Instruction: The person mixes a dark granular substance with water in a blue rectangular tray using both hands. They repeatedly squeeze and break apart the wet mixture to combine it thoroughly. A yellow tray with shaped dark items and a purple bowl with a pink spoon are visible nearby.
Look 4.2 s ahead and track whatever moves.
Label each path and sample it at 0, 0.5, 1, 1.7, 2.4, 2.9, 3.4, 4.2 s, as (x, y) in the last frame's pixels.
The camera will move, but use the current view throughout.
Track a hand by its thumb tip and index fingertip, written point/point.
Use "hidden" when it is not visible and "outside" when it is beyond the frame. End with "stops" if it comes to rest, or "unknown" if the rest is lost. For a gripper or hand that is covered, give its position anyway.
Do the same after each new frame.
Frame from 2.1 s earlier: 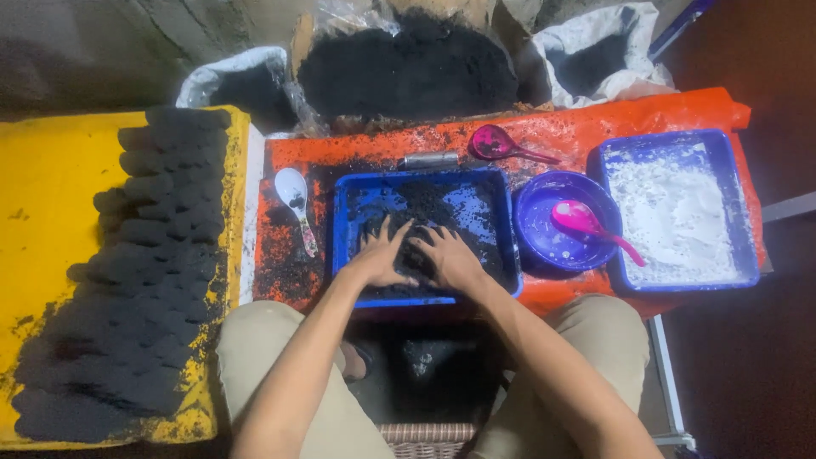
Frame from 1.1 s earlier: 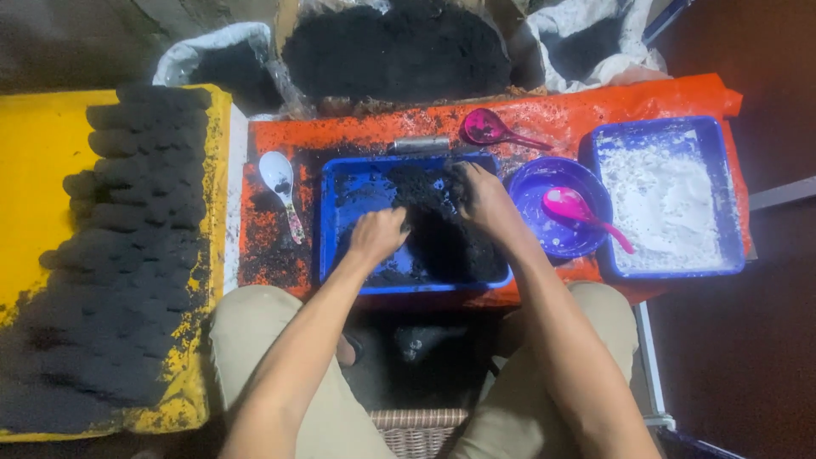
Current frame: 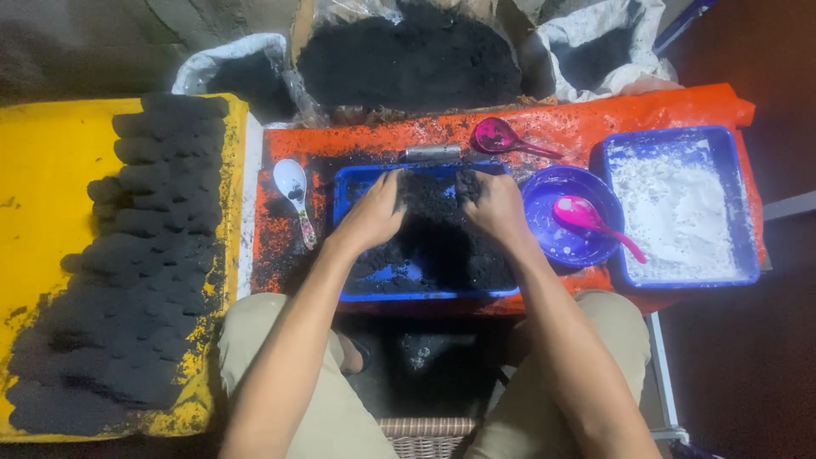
left hand: (405, 205)/(400, 172) (406, 189)/(400, 204) (392, 198)/(396, 180) (397, 205)/(399, 191) (397, 195)/(401, 188) (387, 210)/(392, 188) (398, 206)/(398, 198) (401, 192)/(393, 204)
right hand: (467, 203)/(470, 194) (471, 204)/(470, 188) (470, 199)/(466, 184) (468, 193)/(466, 174) (473, 200)/(464, 173) (417, 266)/(408, 220) (443, 279)/(425, 232) (449, 188)/(464, 180)

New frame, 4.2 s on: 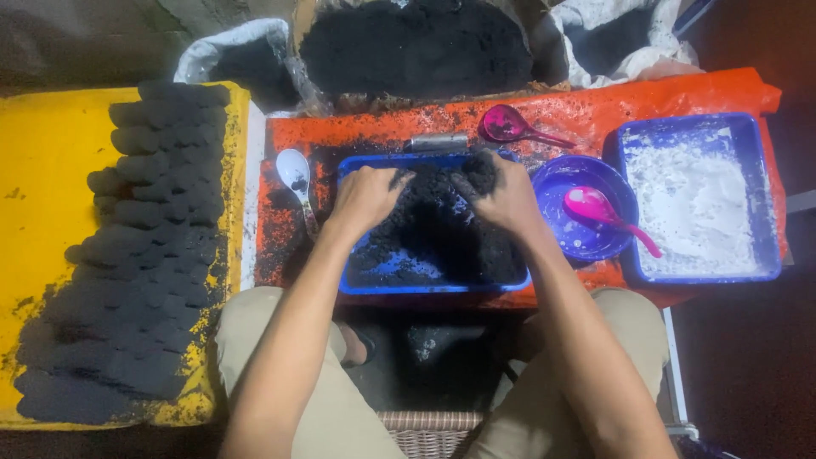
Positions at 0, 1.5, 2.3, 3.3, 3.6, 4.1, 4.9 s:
left hand: (404, 182)/(396, 195) (441, 252)/(446, 216) (414, 178)/(407, 163) (408, 209)/(421, 184) (412, 211)/(414, 179) (406, 197)/(409, 176) (410, 178)/(409, 182)
right hand: (454, 179)/(470, 171) (473, 175)/(473, 153) (474, 161)/(477, 170) (447, 272)/(457, 197) (452, 241)/(446, 214) (457, 190)/(458, 175) (471, 171)/(475, 173)

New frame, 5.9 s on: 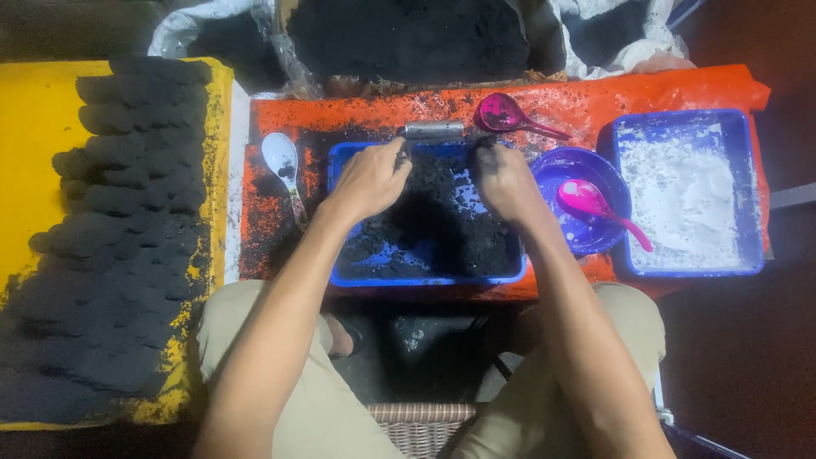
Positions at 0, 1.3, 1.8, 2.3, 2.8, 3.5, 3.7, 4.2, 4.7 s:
left hand: (407, 165)/(405, 155) (408, 175)/(413, 168) (426, 177)/(419, 171) (410, 166)/(407, 169) (388, 208)/(390, 194) (424, 263)/(410, 198) (428, 246)/(417, 187) (405, 230)/(413, 197) (418, 239)/(424, 217)
right hand: (478, 157)/(473, 173) (469, 167)/(469, 158) (474, 175)/(477, 163) (447, 215)/(449, 174) (434, 243)/(423, 215) (439, 272)/(443, 191) (433, 261)/(427, 185) (436, 237)/(425, 204) (457, 212)/(457, 174)

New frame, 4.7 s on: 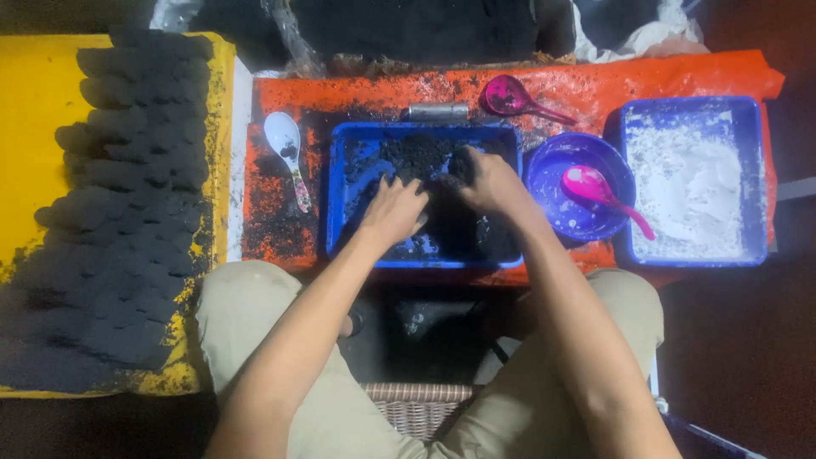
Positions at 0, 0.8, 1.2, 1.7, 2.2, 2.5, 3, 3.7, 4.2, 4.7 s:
left hand: (420, 222)/(426, 200) (426, 241)/(440, 216) (430, 220)/(430, 178) (427, 223)/(436, 192) (431, 175)/(425, 170) (406, 174)/(414, 145) (405, 179)/(406, 138) (410, 174)/(411, 145) (395, 178)/(412, 145) (400, 185)/(400, 141)
right hand: (460, 195)/(461, 156) (444, 187)/(444, 152) (458, 146)/(462, 129) (471, 165)/(472, 147) (475, 156)/(473, 136) (471, 170)/(471, 150) (464, 168)/(459, 150) (465, 169)/(459, 149) (462, 168)/(459, 147) (471, 165)/(469, 151)

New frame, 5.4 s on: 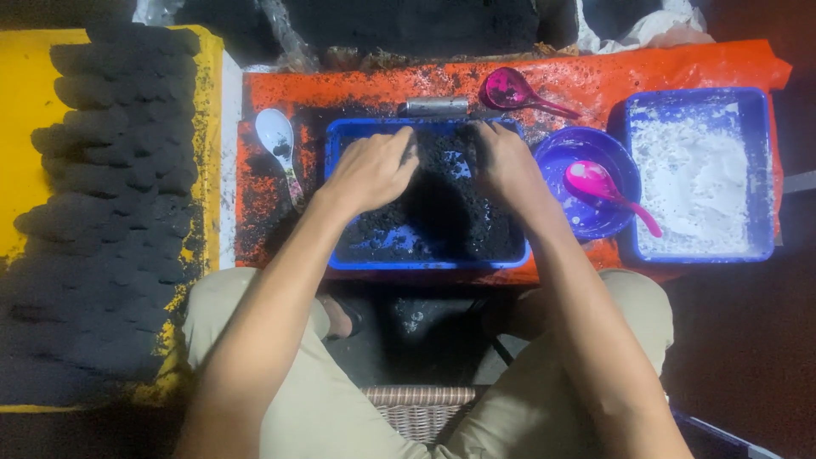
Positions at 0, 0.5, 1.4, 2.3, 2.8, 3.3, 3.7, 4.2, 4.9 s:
wet black granular mixture: (433, 191) (432, 190) (431, 192) (431, 191) (413, 189) (423, 187) (427, 188) (435, 190) (435, 191)
left hand: (411, 159)/(409, 148) (406, 166)/(407, 150) (413, 162)/(403, 164) (397, 175)/(403, 154) (383, 176)/(395, 155) (377, 204)/(386, 188) (394, 197)/(395, 185) (432, 232)/(434, 186) (418, 206)/(415, 188)
right hand: (469, 148)/(468, 136) (472, 142)/(477, 144) (473, 163)/(469, 155) (476, 158)/(472, 130) (421, 233)/(428, 159) (460, 201)/(461, 172) (464, 234)/(454, 195) (469, 245)/(470, 190) (474, 213)/(469, 198)

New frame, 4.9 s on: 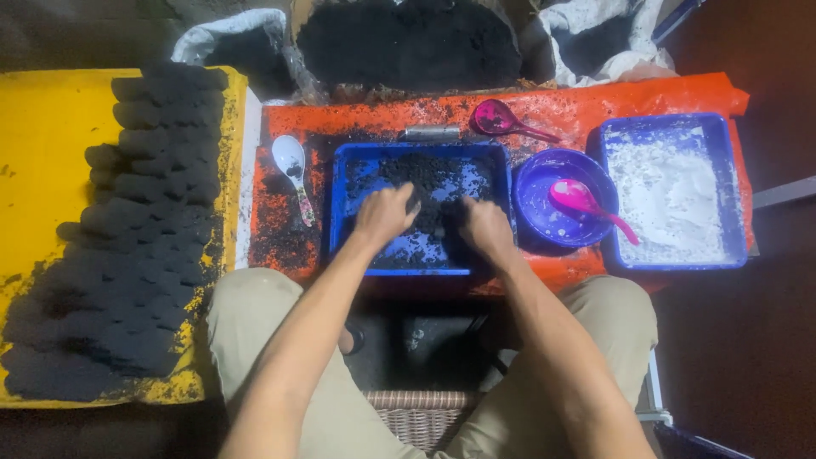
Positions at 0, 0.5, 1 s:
left hand: (415, 216)/(412, 200) (392, 209)/(394, 186) (389, 218)/(401, 191)
right hand: (465, 222)/(461, 209) (454, 192)/(462, 171) (458, 203)/(456, 174)

